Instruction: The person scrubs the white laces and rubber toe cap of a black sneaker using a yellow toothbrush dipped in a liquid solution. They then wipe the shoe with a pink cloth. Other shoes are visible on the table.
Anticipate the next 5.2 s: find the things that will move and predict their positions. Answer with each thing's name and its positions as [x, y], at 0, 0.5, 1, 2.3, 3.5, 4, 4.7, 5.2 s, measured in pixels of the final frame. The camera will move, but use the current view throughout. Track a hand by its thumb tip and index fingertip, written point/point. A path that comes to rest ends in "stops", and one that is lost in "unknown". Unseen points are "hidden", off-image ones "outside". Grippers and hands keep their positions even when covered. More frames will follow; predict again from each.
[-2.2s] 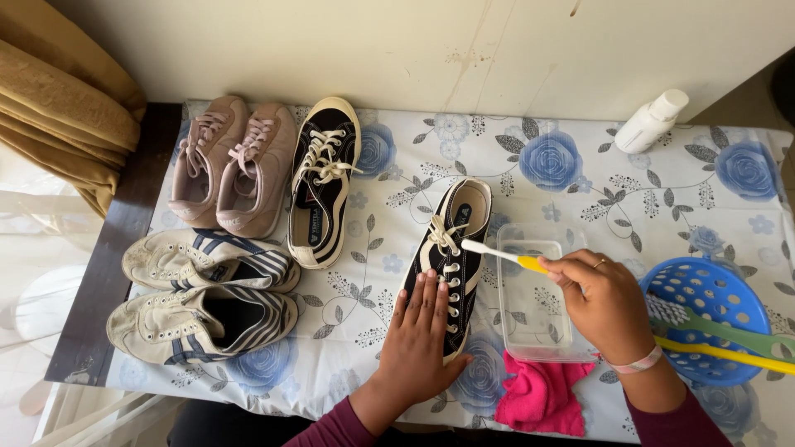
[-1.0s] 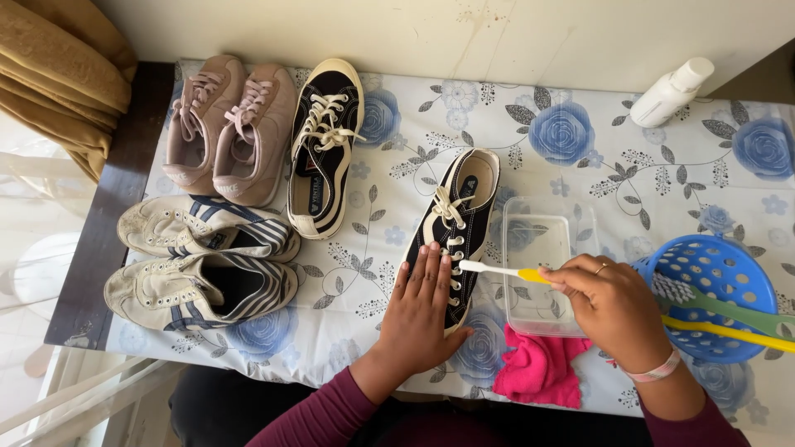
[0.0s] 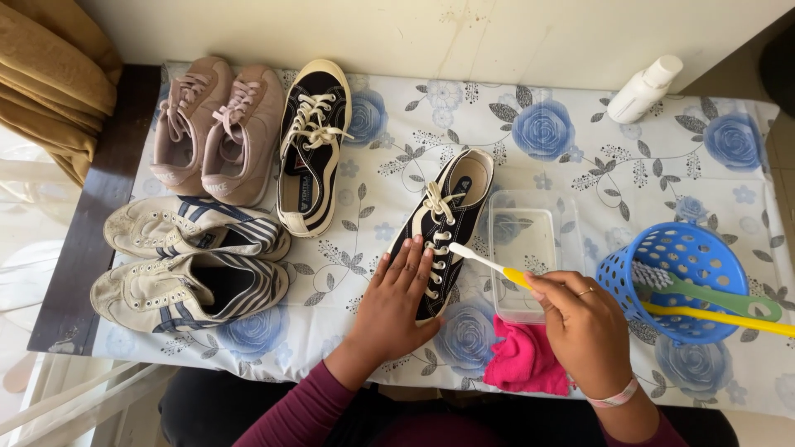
yellow and white toothbrush: [515, 277] [503, 294] [513, 291] [491, 316] [478, 339] [474, 355] stops
right hand: [550, 293]/[531, 276] [540, 310]/[516, 294] [557, 305]/[527, 291] [522, 344]/[503, 319] [487, 374]/[487, 342] [483, 389]/[483, 359] [488, 384]/[485, 354] [494, 386]/[488, 358]

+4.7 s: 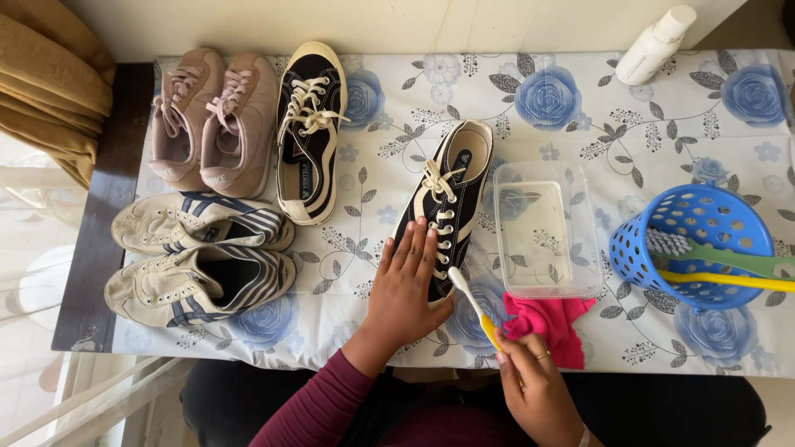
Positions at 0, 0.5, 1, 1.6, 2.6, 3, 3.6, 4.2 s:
yellow and white toothbrush: [488, 328] [491, 331] [492, 338] [487, 316] [542, 255] [547, 241] stops
pink cloth: [548, 325] [548, 325] [548, 325] [548, 325] [548, 325] [544, 316] [466, 298] [435, 259]
right hand: [501, 361]/[496, 332] [507, 364]/[500, 336] [506, 369]/[501, 345] [500, 351]/[495, 320] [549, 280]/[553, 258] [521, 349]/[509, 337] [463, 243]/[465, 237] [451, 221]/[442, 203]

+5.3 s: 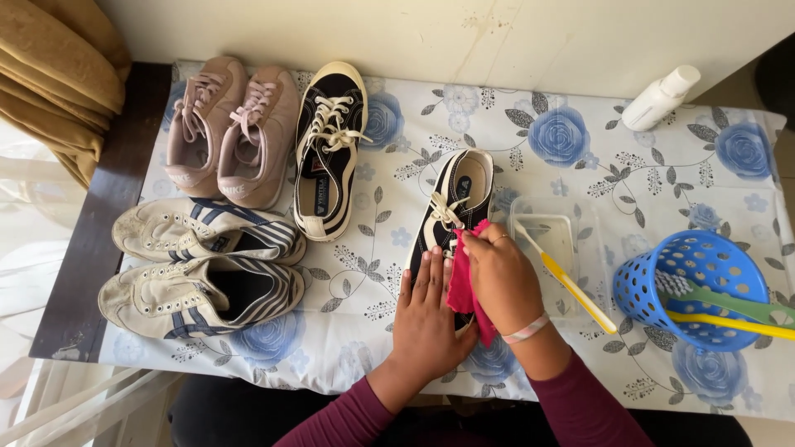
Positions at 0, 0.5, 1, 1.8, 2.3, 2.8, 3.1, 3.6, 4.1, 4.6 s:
yellow and white toothbrush: [559, 273] [559, 273] [559, 273] [559, 273] [559, 273] [559, 273] [559, 273] [559, 273] [559, 281] [556, 294]
pink cloth: [461, 281] [459, 279] [484, 264] [487, 283] [485, 320] [482, 327] [487, 348] [496, 355] stops
left hand: [479, 322]/[451, 259] [480, 321]/[449, 259] [476, 322]/[451, 259] [474, 326]/[449, 263] [471, 320]/[449, 262] [459, 309]/[447, 262] [476, 323]/[448, 261] [478, 320]/[452, 262] [475, 326]/[448, 261] [478, 320]/[451, 263]
right hand: [469, 248]/[461, 236] [457, 255]/[457, 232] [470, 288]/[451, 259] [476, 311]/[462, 278] [490, 353]/[469, 316] [488, 348]/[465, 312] [506, 355]/[482, 323] [552, 329]/[547, 297] [570, 301]/[564, 275] [571, 330]/[562, 294]

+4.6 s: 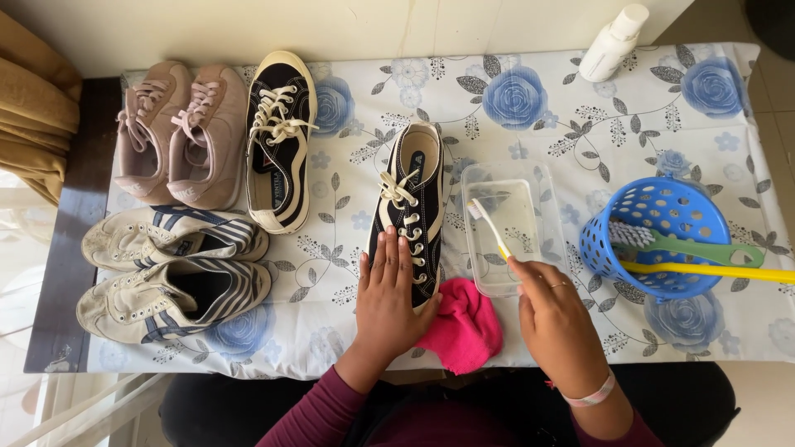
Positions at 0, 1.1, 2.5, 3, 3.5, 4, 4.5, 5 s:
yellow and white toothbrush: [508, 258] [502, 253] [515, 244] [477, 276] [485, 268] [473, 255] [474, 253] [467, 265]
black sneaker with white laces: [407, 217] [408, 217] [394, 208] [398, 209] [393, 207] stops
left hand: [439, 292]/[404, 239] [441, 297]/[405, 238] [420, 299]/[379, 228] [422, 301]/[387, 228] [416, 300]/[380, 225] stops
right hand: [525, 292]/[512, 258] [524, 311]/[497, 266] [547, 297]/[542, 256] [513, 329]/[488, 290] [516, 292]/[505, 270] [505, 275]/[490, 258] [505, 275]/[493, 254] [492, 289]/[482, 268]

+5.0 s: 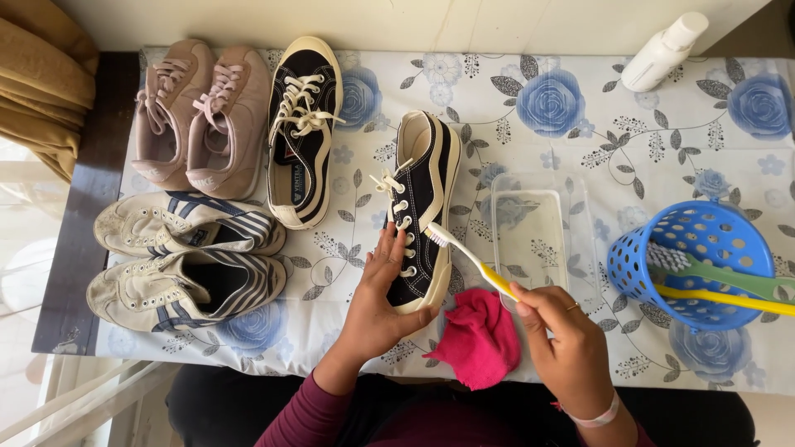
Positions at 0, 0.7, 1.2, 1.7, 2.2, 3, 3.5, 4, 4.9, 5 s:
yellow and white toothbrush: [496, 279] [499, 272] [518, 289] [523, 300] [515, 315] [520, 315] [550, 272] [556, 269] [551, 263] [551, 263]
pink cloth: [478, 337] [478, 337] [478, 337] [478, 337] [478, 337] [478, 337] [478, 337] [478, 337] [461, 339] [476, 327]
left hand: [435, 311]/[403, 231] [436, 314]/[405, 232] [445, 316]/[419, 238] stops
right hand: [522, 308]/[513, 285] [525, 301]/[517, 281] [550, 313]/[539, 296] [555, 326]/[544, 307] [546, 341]/[538, 332] [549, 339]/[538, 319] [574, 300]/[569, 279] [584, 296]/[577, 279] [477, 311]/[470, 302] [483, 294]/[483, 286]

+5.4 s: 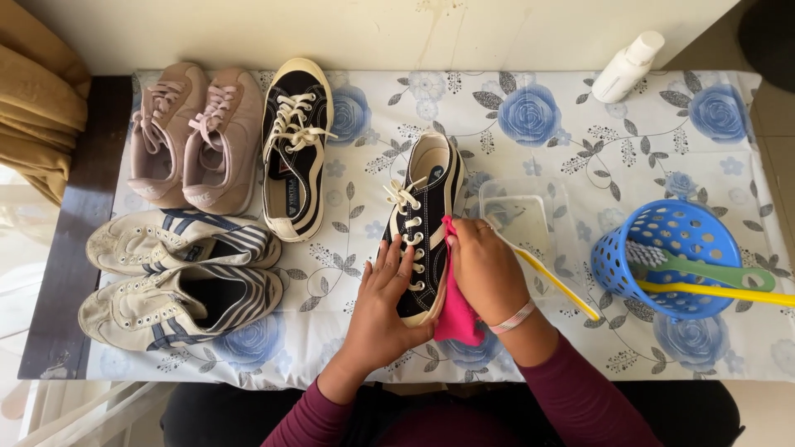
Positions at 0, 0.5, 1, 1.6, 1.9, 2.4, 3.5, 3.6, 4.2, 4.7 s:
yellow and white toothbrush: [537, 263] [537, 263] [537, 263] [537, 263] [537, 263] [537, 263] [537, 263] [537, 263] [537, 263] [507, 235]
pink cloth: [455, 296] [453, 318] [455, 325] [464, 339] [486, 348] stops
left hand: [435, 322]/[412, 248] [442, 322]/[427, 255] [444, 317]/[431, 257] [458, 303]/[435, 250] [458, 313]/[431, 254] [467, 312]/[430, 258] [464, 310]/[430, 259] [465, 309]/[429, 259] [458, 312]/[429, 259] [465, 312]/[431, 253]
right hand: [454, 238]/[450, 222] [462, 275]/[449, 254] [465, 317]/[450, 289] [475, 314]/[461, 276] [444, 257]/[446, 197] [434, 257]/[440, 204] [438, 263]/[444, 214] [436, 261]/[442, 213] [433, 261]/[433, 203] [511, 272]/[513, 235]

